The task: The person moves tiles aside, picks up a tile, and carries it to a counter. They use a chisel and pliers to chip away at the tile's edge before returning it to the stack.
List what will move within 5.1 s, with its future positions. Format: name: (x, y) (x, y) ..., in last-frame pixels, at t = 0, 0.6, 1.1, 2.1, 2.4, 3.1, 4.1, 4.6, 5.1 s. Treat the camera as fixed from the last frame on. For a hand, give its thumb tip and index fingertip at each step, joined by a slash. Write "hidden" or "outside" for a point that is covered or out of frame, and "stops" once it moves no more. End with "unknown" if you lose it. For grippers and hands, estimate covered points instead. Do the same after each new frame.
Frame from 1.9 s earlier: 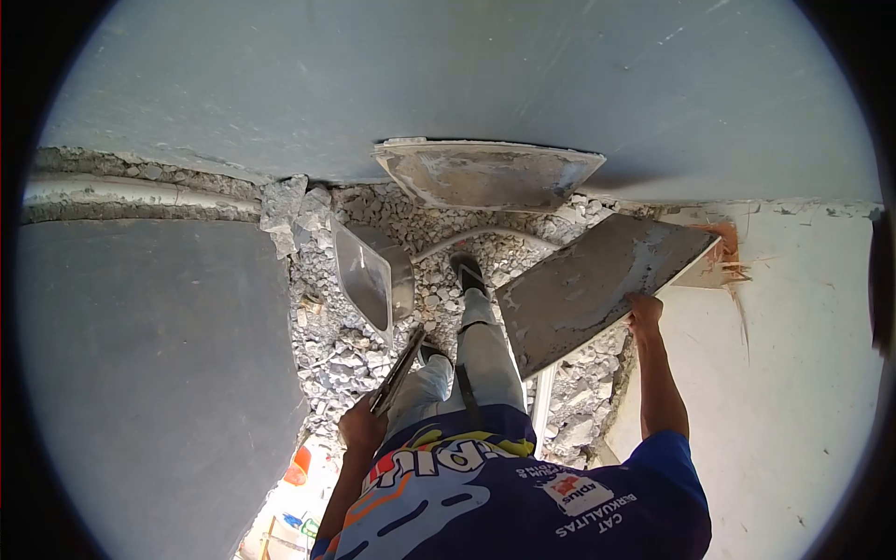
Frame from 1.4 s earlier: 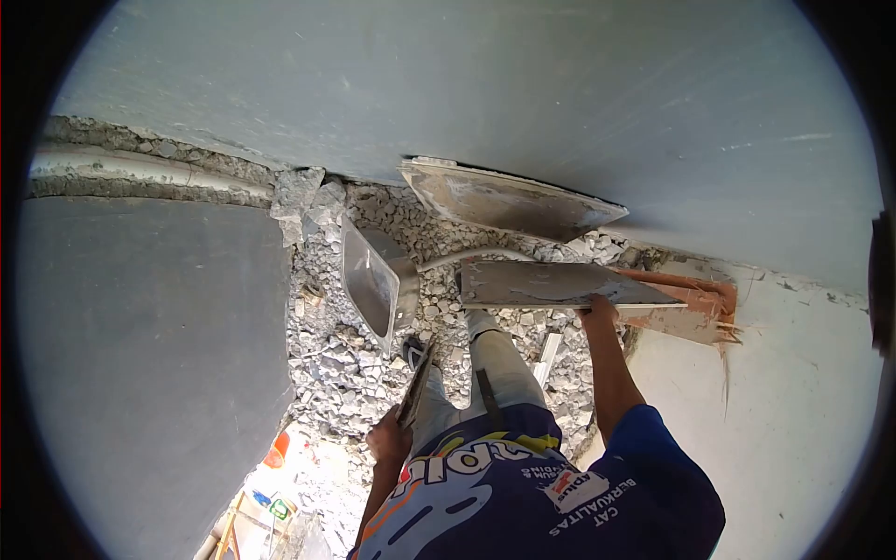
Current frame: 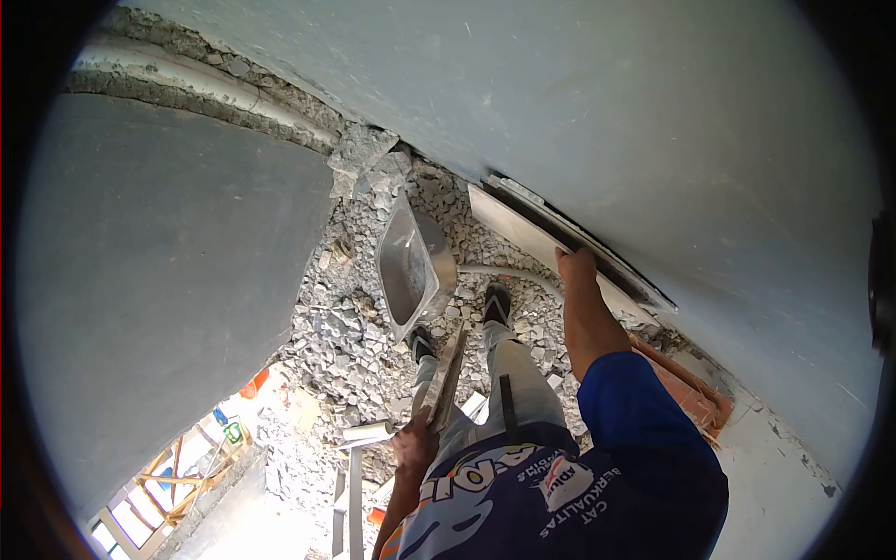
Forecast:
narrow tile strips: (448, 378) (457, 378) (471, 363) (502, 248) (501, 243) (503, 236) (478, 232) stops
left hand: (432, 430)/(427, 409) (439, 432)/(437, 410) (463, 399)/(466, 383) (501, 253)/(508, 248) (496, 244)/(503, 239) (507, 229)/(520, 214) (322, 456)/(315, 450) (329, 497)/(334, 492) (234, 481)/(239, 479)
right hand: (591, 243)/(573, 244) (573, 237)/(562, 240) (574, 325)/(571, 325) (578, 427)/(576, 425) (580, 438)/(578, 436) (573, 438)/(572, 436) (439, 406)/(449, 401) (349, 427)/(359, 420) (259, 419)/(268, 415)

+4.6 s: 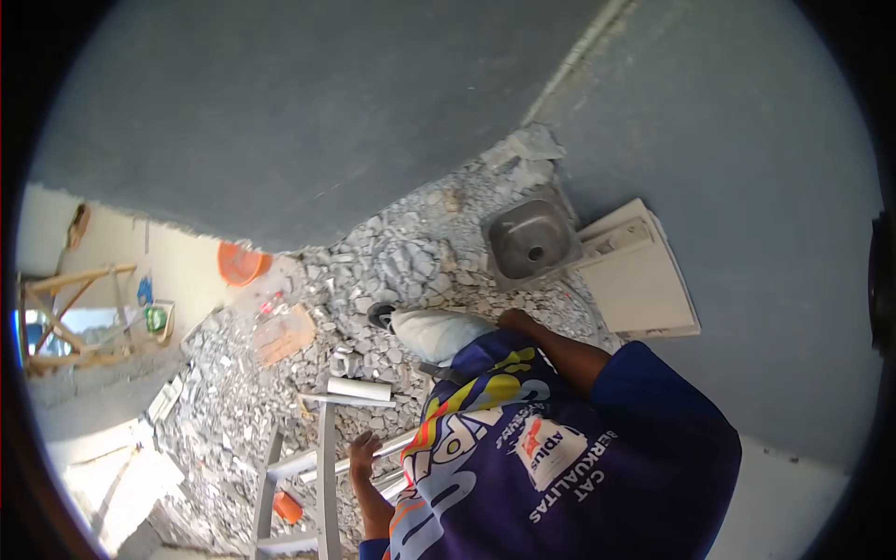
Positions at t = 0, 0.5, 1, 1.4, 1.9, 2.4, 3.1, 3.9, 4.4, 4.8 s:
left hand: (370, 434)/(368, 432) (195, 359)/(200, 361) (204, 402)/(207, 404) (93, 268)/(97, 272) (134, 179)/(135, 184) (185, 58)/(182, 60) outside outside outside outside
right hand: (495, 329)/(502, 327) (329, 284)/(342, 288) (238, 279)/(249, 282) (181, 244)/(192, 248) (145, 93)/(154, 91) (204, 25)/(213, 25) outside outside outside outside

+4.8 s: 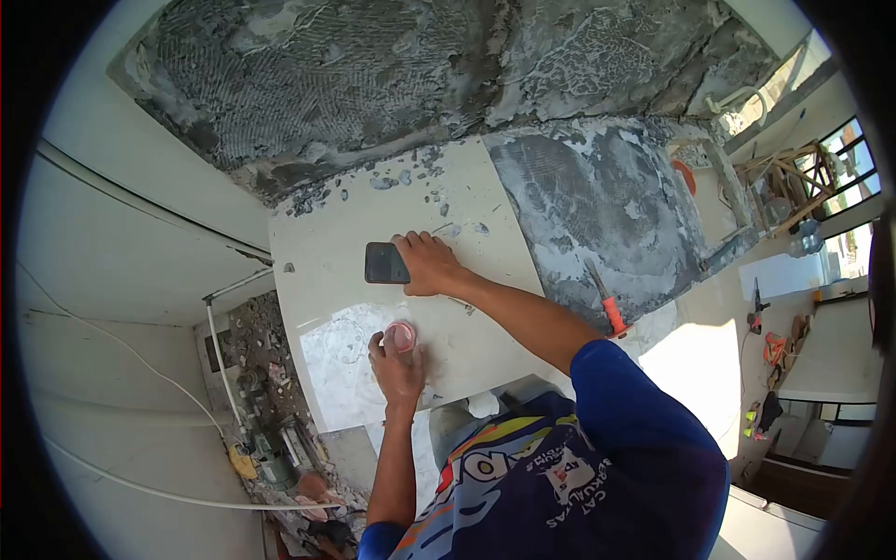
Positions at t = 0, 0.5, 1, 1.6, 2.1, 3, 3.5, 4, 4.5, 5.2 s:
black smartphone: (396, 263) (641, 242) (643, 243) (644, 251) stops
small round pink container: (400, 337) (574, 238) (617, 232) stops
chisel with orange handle guard: (609, 304) (609, 304) (609, 304) (602, 291) (597, 339) (614, 338) (615, 346) (613, 318) (599, 234) (557, 155)
left hand: (417, 349)/(394, 331) (575, 253)/(566, 221) (539, 309)/(526, 279) (432, 394)/(425, 391) (432, 267)/(424, 259) (576, 315)/(577, 314) (567, 320)/(565, 320) (570, 334)/(562, 329) (570, 330)/(566, 327) (554, 266)/(548, 263)
right hand: (421, 283)/(408, 244) (635, 251)/(652, 233) (638, 251)/(663, 239) (602, 303)/(610, 298) (595, 328)/(594, 331) (617, 345)/(606, 328) (614, 358)/(620, 338) (617, 332)/(619, 321) (597, 246)/(595, 232) (547, 165)/(544, 159)

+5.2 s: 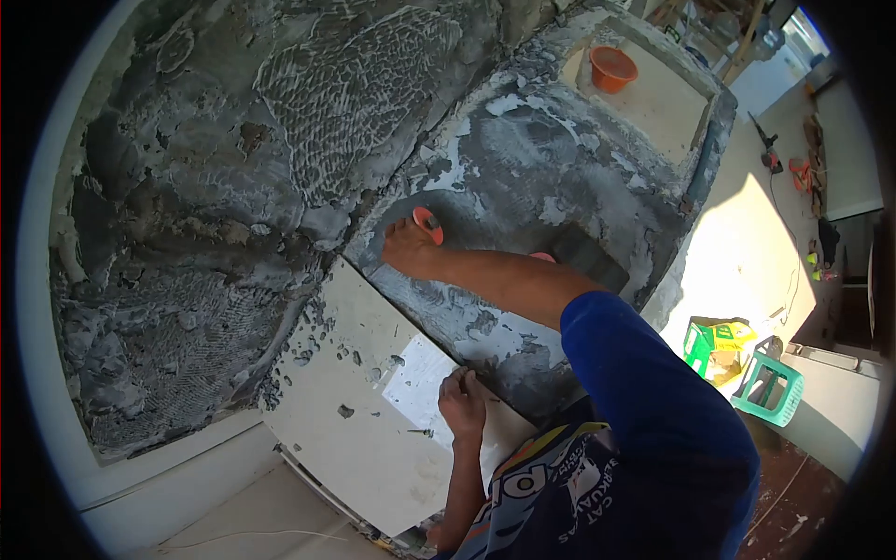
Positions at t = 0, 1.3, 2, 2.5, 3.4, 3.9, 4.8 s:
chisel with orange handle guard: (414, 232) (406, 221) (409, 224) (407, 222) (394, 211) (393, 212) (396, 221)
hammer with blue handle: (706, 161) (702, 152) (705, 157) (714, 143) (444, 237) (454, 230) (456, 233)
left hand: (471, 377)/(465, 374) (418, 219)/(409, 208) (418, 227)/(408, 210) (410, 229)/(404, 212) (399, 221)/(390, 207) (398, 221)/(388, 206) (405, 231)/(393, 211)
right hand: (410, 255)/(405, 246) (691, 168)/(677, 159) (711, 161)/(700, 152) (729, 142)/(718, 132) (445, 252)/(448, 253) (450, 247)/(450, 242) (458, 253)/(458, 247)

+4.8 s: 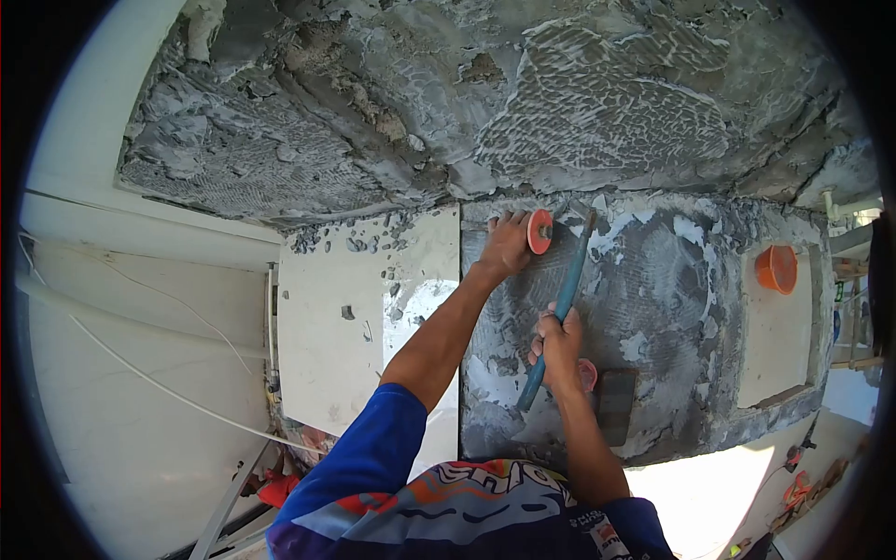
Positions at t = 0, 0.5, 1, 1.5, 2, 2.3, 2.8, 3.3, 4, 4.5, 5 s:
chisel with orange handle guard: (528, 232) (531, 315) (513, 275) (486, 260) (471, 264) (461, 255) (452, 251) (452, 252) (455, 255) (514, 262) (510, 313)
hammer with blue handle: (560, 308) (588, 362) (600, 362) (553, 337) (553, 375) (538, 387) (465, 400) (484, 394) (503, 309) (540, 355) (592, 370)
left hand: (526, 246)/(533, 223) (537, 332)/(545, 307) (522, 291)/(525, 266) (504, 263)/(499, 243) (492, 266)/(484, 247) (478, 256)/(470, 236) (465, 251)/(455, 231) (467, 253)/(456, 234) (472, 259)/(459, 237) (525, 272)/(518, 252) (524, 325)/(522, 304)
right hand: (545, 316)/(550, 310) (569, 369)/(575, 363) (568, 379)/(576, 369) (511, 369)/(531, 353) (497, 380)/(521, 359) (469, 376)/(491, 356) (425, 370)/(445, 352) (436, 362)/(455, 352) (491, 339)/(505, 346) (516, 361)/(525, 362) (572, 390)/(565, 384)

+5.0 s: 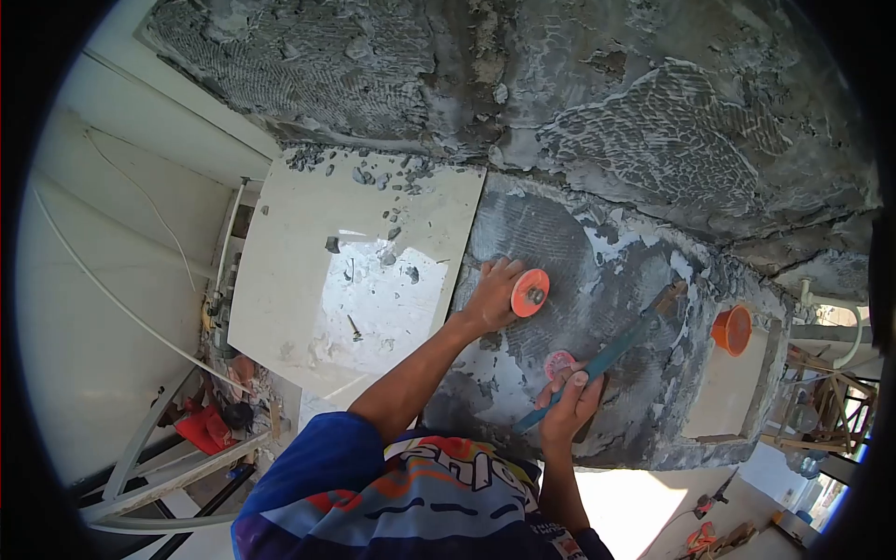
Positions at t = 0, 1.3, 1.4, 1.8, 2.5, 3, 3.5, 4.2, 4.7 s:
chisel with orange handle guard: (519, 288) (532, 279) (533, 279) (532, 279) (531, 278) (532, 279) (532, 279) (531, 282) (513, 315)
hammer with blue handle: (605, 358) (547, 356) (545, 355) (554, 360) (541, 355) (549, 357) (541, 357) (567, 375) (568, 386)
left hand: (530, 303)/(534, 283) (540, 293)/(542, 272) (542, 293)/(543, 272) (542, 293)/(541, 271) (541, 294)/(541, 272) (542, 291)/(542, 271) (543, 291)/(543, 270) (536, 299)/(540, 278) (517, 328)/(524, 315)
right hand: (585, 373)/(574, 367) (543, 357)/(537, 369) (538, 357)/(534, 370) (540, 354)/(533, 368) (531, 353)/(527, 367) (535, 352)/(528, 364) (535, 351)/(528, 364) (564, 368)/(556, 371) (556, 385)/(551, 387)

